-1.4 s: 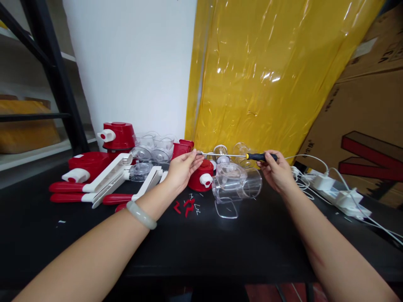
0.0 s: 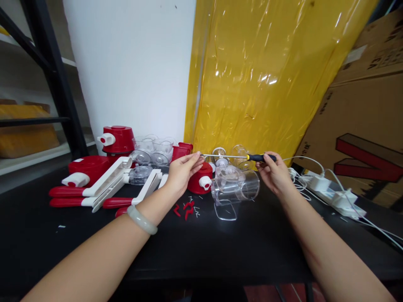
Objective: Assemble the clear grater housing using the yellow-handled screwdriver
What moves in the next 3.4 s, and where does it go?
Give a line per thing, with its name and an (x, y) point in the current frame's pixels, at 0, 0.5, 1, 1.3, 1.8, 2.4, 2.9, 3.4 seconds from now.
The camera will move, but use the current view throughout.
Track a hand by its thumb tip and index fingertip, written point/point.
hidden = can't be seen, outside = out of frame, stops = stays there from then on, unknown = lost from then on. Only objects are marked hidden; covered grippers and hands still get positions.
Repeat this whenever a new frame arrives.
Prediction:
yellow and black handled screwdriver: (244, 157) (267, 134) (282, 134) (271, 138) (269, 139) (264, 140) (265, 141) (255, 156)
clear plastic grater housing: (232, 190) (234, 188) (221, 191) (219, 190) (220, 189) (219, 190) (220, 191) (200, 194)
small metal screw: (203, 155) (223, 145) (236, 161) (230, 164) hidden hidden hidden hidden
left hand: (200, 153)/(200, 155) (230, 213)/(221, 160) (227, 198)/(229, 160) (226, 197)/(227, 160) (227, 197)/(226, 158) (226, 199)/(227, 160) (225, 200)/(230, 160) (206, 202)/(223, 165)
right hand: (264, 156)/(267, 155) (290, 117)/(290, 128) (314, 112)/(309, 120) (299, 114)/(288, 123) (294, 115)/(281, 122) (287, 116)/(275, 121) (283, 114)/(276, 118) (280, 136)/(276, 136)

